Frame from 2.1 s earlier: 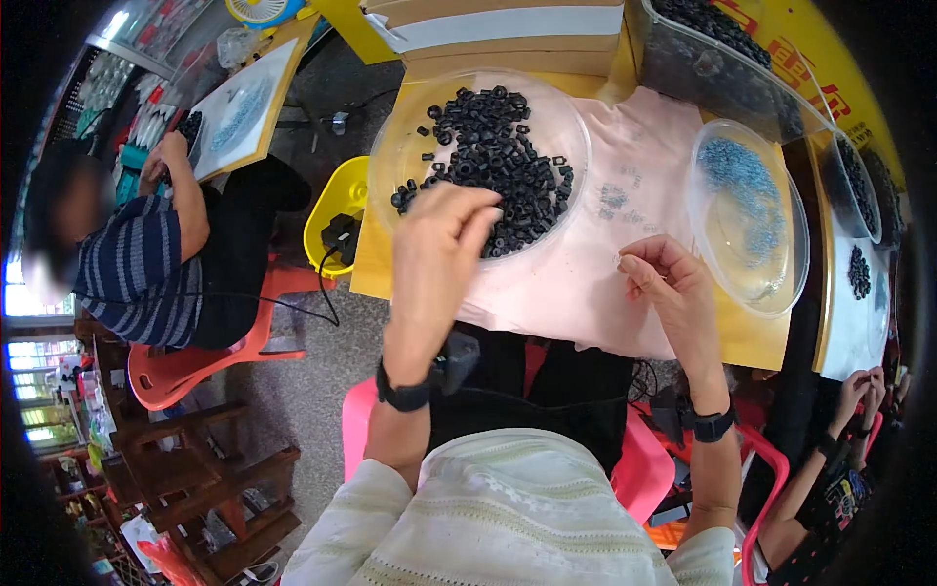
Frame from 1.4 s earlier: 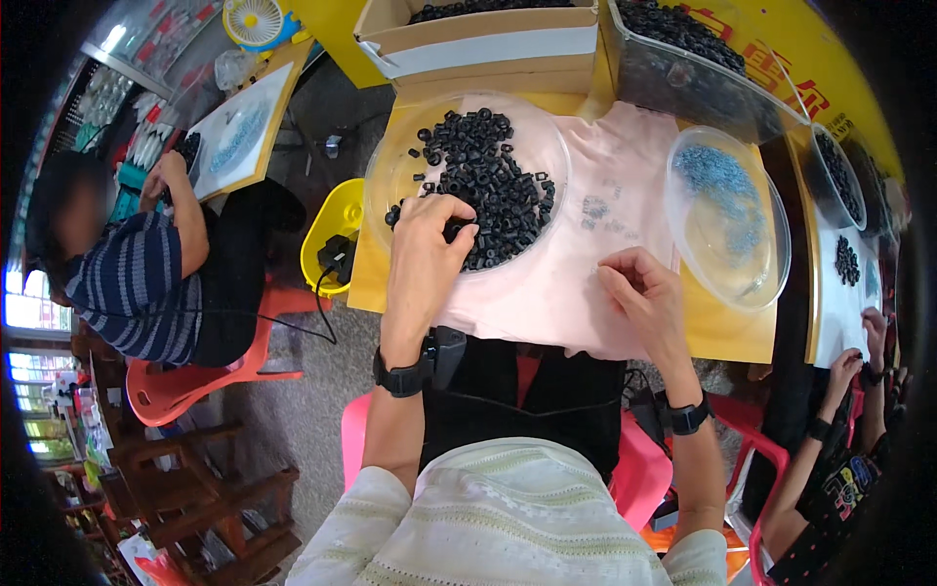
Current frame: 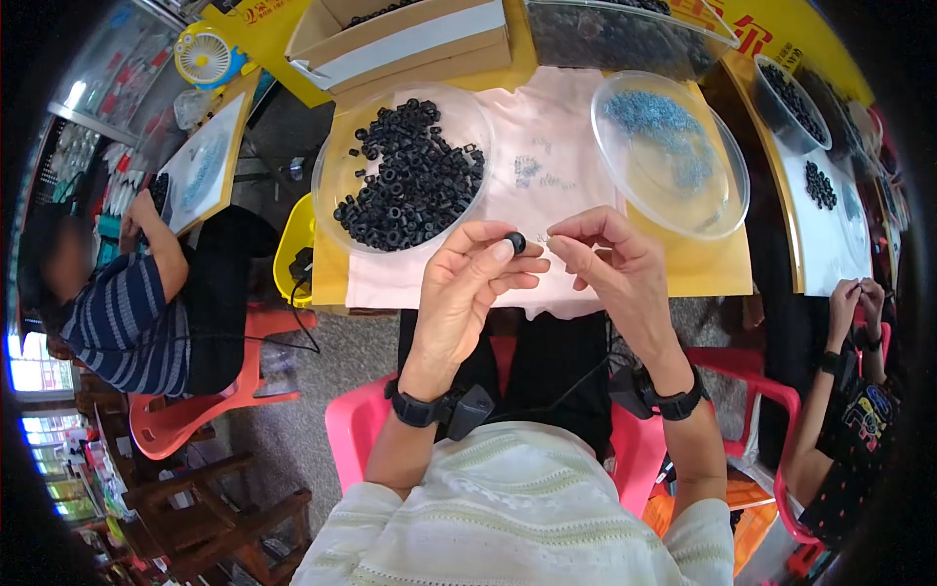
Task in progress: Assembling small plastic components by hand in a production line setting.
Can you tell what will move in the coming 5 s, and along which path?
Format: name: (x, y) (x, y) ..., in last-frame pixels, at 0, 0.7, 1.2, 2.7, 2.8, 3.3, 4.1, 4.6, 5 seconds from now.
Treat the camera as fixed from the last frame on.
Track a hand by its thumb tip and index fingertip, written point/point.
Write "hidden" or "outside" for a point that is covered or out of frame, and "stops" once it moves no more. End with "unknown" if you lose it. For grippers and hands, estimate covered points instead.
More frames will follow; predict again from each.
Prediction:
black plastic cap: (515, 242) (527, 242) (507, 239) (547, 261) (551, 264) (547, 266) (555, 265) (559, 270) (556, 262)
left hand: (499, 246)/(512, 219) (515, 248)/(527, 234) (492, 246)/(506, 233) (536, 276)/(544, 248) (540, 278)/(546, 250) (540, 287)/(539, 254) (550, 286)/(552, 254) (548, 282)/(554, 256) (537, 271)/(550, 256)
right hand: (557, 245)/(554, 238) (548, 252)/(546, 233) (515, 171)/(515, 160) (573, 253)/(571, 234) (572, 255)/(570, 236) (569, 257)/(562, 241) (580, 261)/(575, 245) (580, 259)/(574, 246) (574, 256)/(569, 244)

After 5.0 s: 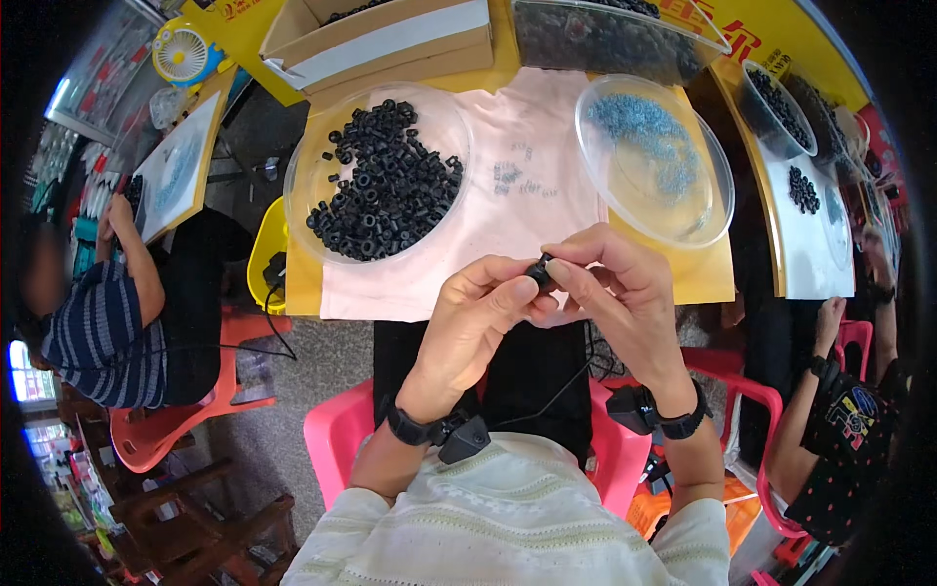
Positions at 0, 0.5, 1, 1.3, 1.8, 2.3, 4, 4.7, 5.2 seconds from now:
black plastic cap: (537, 275) (545, 270) (547, 267) (537, 253) (529, 261) (541, 266) hidden hidden (551, 277)
left hand: (518, 284)/(531, 269) (526, 272)/(539, 268) (526, 269)/(541, 265) (527, 257)/(533, 246) (523, 272)/(529, 243) (534, 277)/(536, 260) (583, 292)/(582, 260) (548, 285)/(548, 247) (535, 285)/(541, 246)
right hand: (556, 269)/(551, 257) (551, 290)/(560, 250) (549, 283)/(558, 254) (543, 271)/(551, 244) (548, 281)/(551, 269) (564, 267)/(566, 244) (479, 272)/(460, 228) (578, 188)/(537, 170) (589, 203)/(522, 189)

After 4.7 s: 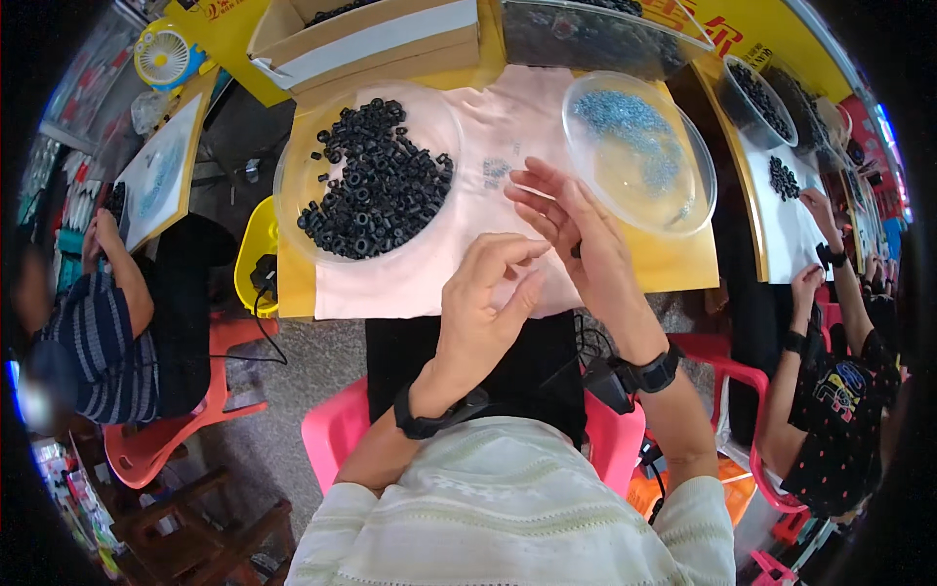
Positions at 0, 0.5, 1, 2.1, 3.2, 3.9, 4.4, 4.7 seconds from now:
black plastic cap: hidden (545, 270) (515, 263) (503, 237) hidden hidden hidden hidden
left hand: (541, 277)/(540, 240) (530, 277)/(534, 240) (502, 267)/(500, 241) (496, 246)/(502, 236) (348, 191)/(340, 169) (282, 217)/(267, 202) (266, 215)/(248, 195) (284, 219)/(265, 204)
right hand: (568, 184)/(527, 167) (582, 199)/(515, 186) (539, 257)/(531, 244) (514, 258)/(510, 228) (445, 128)/(455, 111) (459, 125)/(461, 114) stops

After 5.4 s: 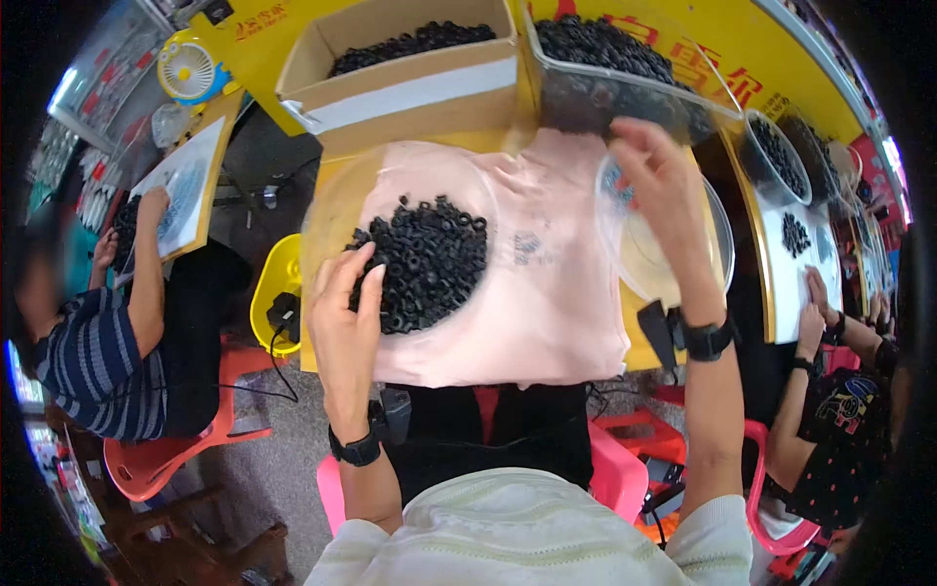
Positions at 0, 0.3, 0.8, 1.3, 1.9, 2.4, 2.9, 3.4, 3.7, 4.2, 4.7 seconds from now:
black plastic cap: hidden hidden hidden hidden hidden (459, 214) (531, 370) (525, 382) (502, 361) (484, 343) (491, 342)
small metal spring: hidden hidden hidden hidden (572, 291) (605, 296) (557, 367) hidden hidden hidden hidden
left hand: (376, 273)/(367, 250) (449, 282)/(444, 254) (472, 276)/(470, 252) (432, 267)/(431, 248) (471, 229)/(470, 211) (457, 228)/(449, 211) (512, 380)/(526, 353) (510, 395)/(517, 367) (485, 372)/(495, 344) (471, 353)/(479, 326) (477, 348)/(485, 328)
right hand: (619, 149)/(612, 135) (589, 240)/(588, 229) (578, 287)/(572, 275) (594, 264)/(597, 247) (583, 299)/(583, 287) (622, 297)/(606, 285) (571, 373)/(564, 356) (542, 396)/(533, 374) (520, 381)/(509, 353) (516, 363)/(500, 334) (477, 213)/(480, 208)

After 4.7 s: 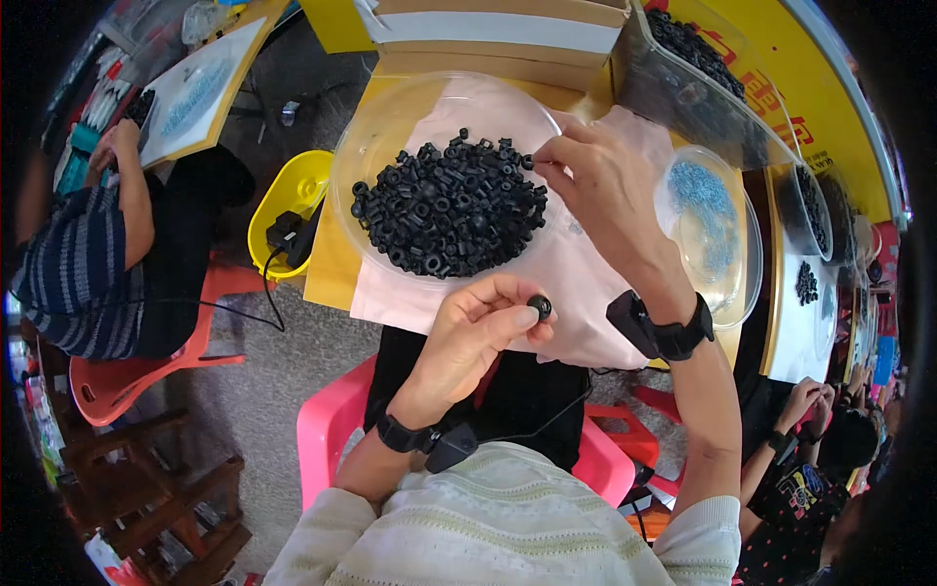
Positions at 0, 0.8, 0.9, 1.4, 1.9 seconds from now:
black plastic cap: (539, 308) (538, 325) (519, 330) (527, 330) (541, 361)
left hand: (523, 311)/(535, 291) (527, 331)/(537, 310) (514, 334)/(526, 314) (524, 331)/(528, 319) (533, 365)/(551, 345)
right hand: (549, 167)/(552, 163) (507, 174)/(510, 167) (494, 183)/(498, 174) (588, 290)/(593, 284) (590, 289)/(591, 272)

